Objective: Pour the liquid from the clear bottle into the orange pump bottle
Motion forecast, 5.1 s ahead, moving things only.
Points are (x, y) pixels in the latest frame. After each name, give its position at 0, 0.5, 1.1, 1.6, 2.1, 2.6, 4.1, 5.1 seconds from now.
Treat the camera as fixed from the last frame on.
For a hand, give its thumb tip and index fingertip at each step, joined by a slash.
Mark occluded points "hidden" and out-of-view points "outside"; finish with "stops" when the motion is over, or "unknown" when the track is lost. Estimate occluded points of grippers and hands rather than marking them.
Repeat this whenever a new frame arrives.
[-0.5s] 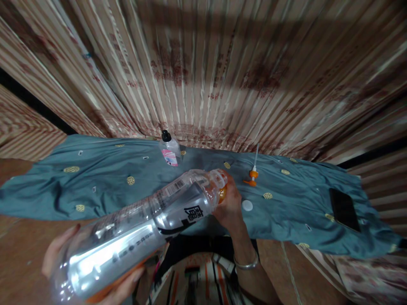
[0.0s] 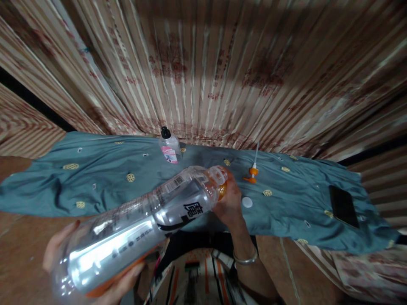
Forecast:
large clear plastic bottle with silver label: hidden (138, 229) (142, 225) (141, 228) (142, 228) (142, 228) (148, 227) (145, 223)

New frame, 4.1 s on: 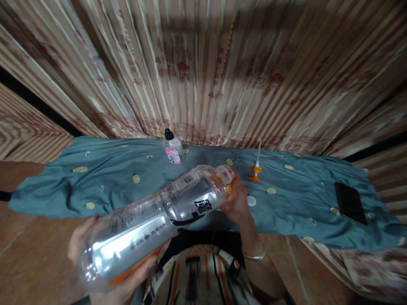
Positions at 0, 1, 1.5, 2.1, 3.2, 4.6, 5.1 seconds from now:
large clear plastic bottle with silver label: (155, 225) (151, 221) (149, 218) (148, 220) (146, 218) (151, 211) (152, 210)
left hand: (143, 241)/(84, 217) (149, 242)/(86, 218) (149, 240)/(84, 217) (149, 241)/(84, 214) (149, 240)/(86, 211) (148, 234)/(96, 205) (152, 233)/(96, 200)
right hand: (210, 188)/(218, 169) (207, 189)/(216, 167) (207, 188)/(215, 167) (205, 187)/(215, 166) (206, 187)/(216, 166) (214, 188)/(222, 165) (211, 190)/(226, 165)

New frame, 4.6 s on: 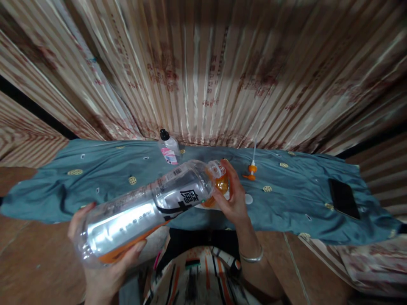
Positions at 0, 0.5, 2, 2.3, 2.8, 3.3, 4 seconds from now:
left hand: (145, 234)/(91, 205) (148, 233)/(91, 200) (142, 231)/(90, 201) (145, 230)/(94, 201) (150, 232)/(92, 200) (151, 233)/(94, 199) (153, 238)/(91, 200)

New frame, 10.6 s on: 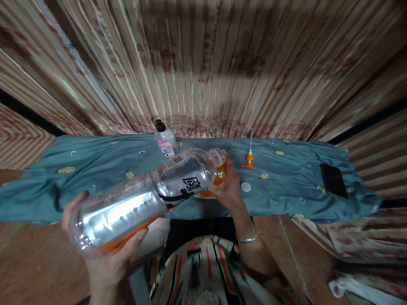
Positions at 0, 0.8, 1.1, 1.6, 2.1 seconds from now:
left hand: (147, 225)/(83, 194) (147, 225)/(77, 196) stops

